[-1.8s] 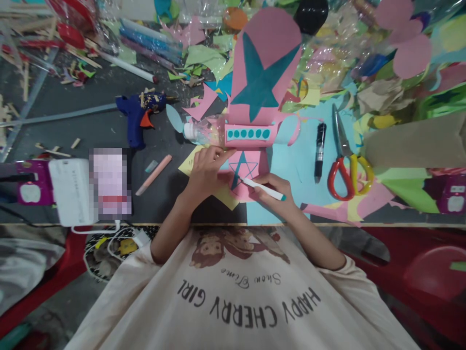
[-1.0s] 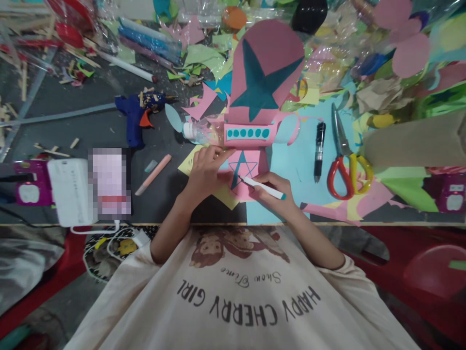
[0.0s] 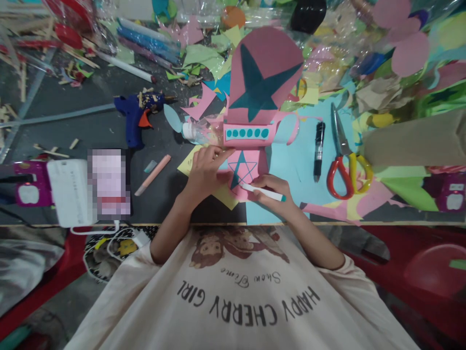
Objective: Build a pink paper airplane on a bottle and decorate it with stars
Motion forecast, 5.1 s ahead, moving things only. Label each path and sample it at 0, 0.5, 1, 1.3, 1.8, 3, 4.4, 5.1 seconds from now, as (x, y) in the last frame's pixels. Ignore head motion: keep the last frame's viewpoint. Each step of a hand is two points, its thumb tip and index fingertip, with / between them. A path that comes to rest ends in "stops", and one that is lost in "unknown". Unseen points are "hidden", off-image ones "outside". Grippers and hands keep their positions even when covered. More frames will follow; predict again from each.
white marker with teal end: (263, 192) (264, 189) (264, 190) (265, 189) (266, 190) (257, 198) (271, 174) (273, 174)
right hand: (251, 192)/(250, 194) (253, 189)/(251, 192) (253, 188)/(252, 192) (254, 187)/(253, 190) (255, 188)/(254, 191) (246, 201)/(244, 200) (248, 173)/(255, 183) (249, 172)/(258, 181)

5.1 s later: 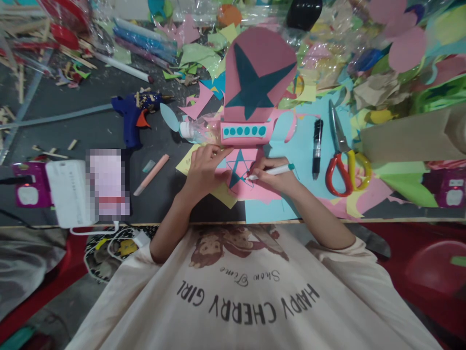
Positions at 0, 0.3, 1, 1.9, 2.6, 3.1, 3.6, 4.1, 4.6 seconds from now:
right hand: (247, 171)/(256, 180) (248, 170)/(256, 180) (253, 168)/(248, 172) (248, 169)/(260, 180) (249, 172)/(260, 179) (249, 166)/(257, 174) (248, 168)/(259, 177) (250, 174)/(267, 177) (248, 167)/(257, 175)

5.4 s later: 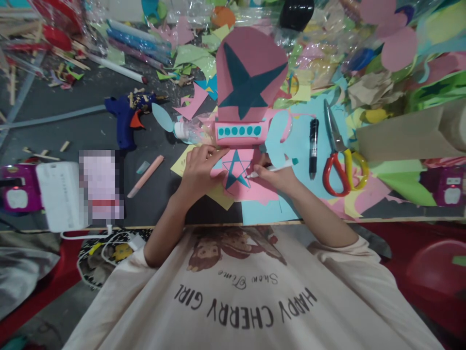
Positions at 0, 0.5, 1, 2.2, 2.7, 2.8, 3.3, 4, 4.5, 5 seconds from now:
white marker with teal end: (273, 168) (269, 171) (274, 168) (269, 168) (271, 166) (271, 166) (273, 167) (271, 165) (276, 165) (260, 170)
right hand: (250, 166)/(260, 172) (246, 172)/(261, 175) (251, 170)/(266, 175) (247, 164)/(259, 170) (247, 164)/(261, 170) (247, 162)/(260, 169) (247, 166)/(260, 171) (247, 161)/(259, 168) (252, 156)/(257, 166) (243, 168)/(245, 171)

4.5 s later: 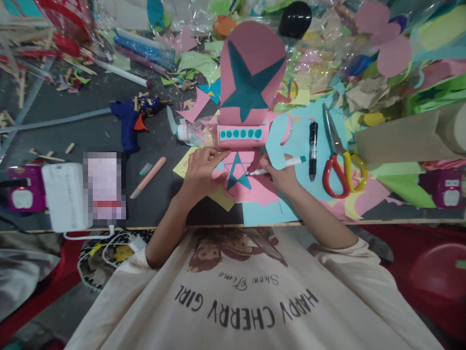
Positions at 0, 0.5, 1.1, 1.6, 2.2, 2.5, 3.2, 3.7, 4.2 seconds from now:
white marker with teal end: (276, 166) (260, 172) (260, 175) (262, 172) (261, 176) (262, 178) (261, 179) (263, 172) (264, 176)
right hand: (253, 158)/(258, 168) (244, 170)/(245, 172) (243, 175)/(246, 178) (247, 169)/(246, 173) (245, 176)/(245, 178) (244, 177)/(245, 180) (245, 180)/(245, 182) (248, 169)/(248, 171) (246, 174)/(247, 177)

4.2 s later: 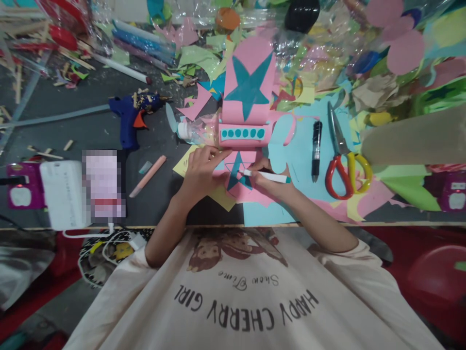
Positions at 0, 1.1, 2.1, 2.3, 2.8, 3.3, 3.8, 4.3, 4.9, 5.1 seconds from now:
right hand: (248, 173)/(248, 177) (251, 167)/(252, 170) (248, 180)/(247, 183) (248, 179)/(248, 182) (249, 182)/(250, 185) (254, 165)/(254, 170) (255, 166)/(254, 171) (252, 183)/(250, 185) (251, 178)/(249, 178) (252, 176)/(249, 177)

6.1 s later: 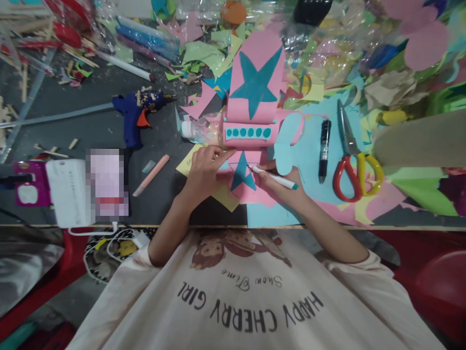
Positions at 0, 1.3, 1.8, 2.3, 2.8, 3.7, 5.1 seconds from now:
white marker with teal end: (273, 177) (277, 179) (278, 178) (273, 185) (279, 172) (277, 161) (283, 165)
right hand: (258, 172)/(254, 173) (259, 175)/(258, 181) (262, 173)/(261, 180) (258, 181)/(255, 187) (264, 166)/(271, 175) (255, 156)/(264, 165) (267, 159)/(266, 166)

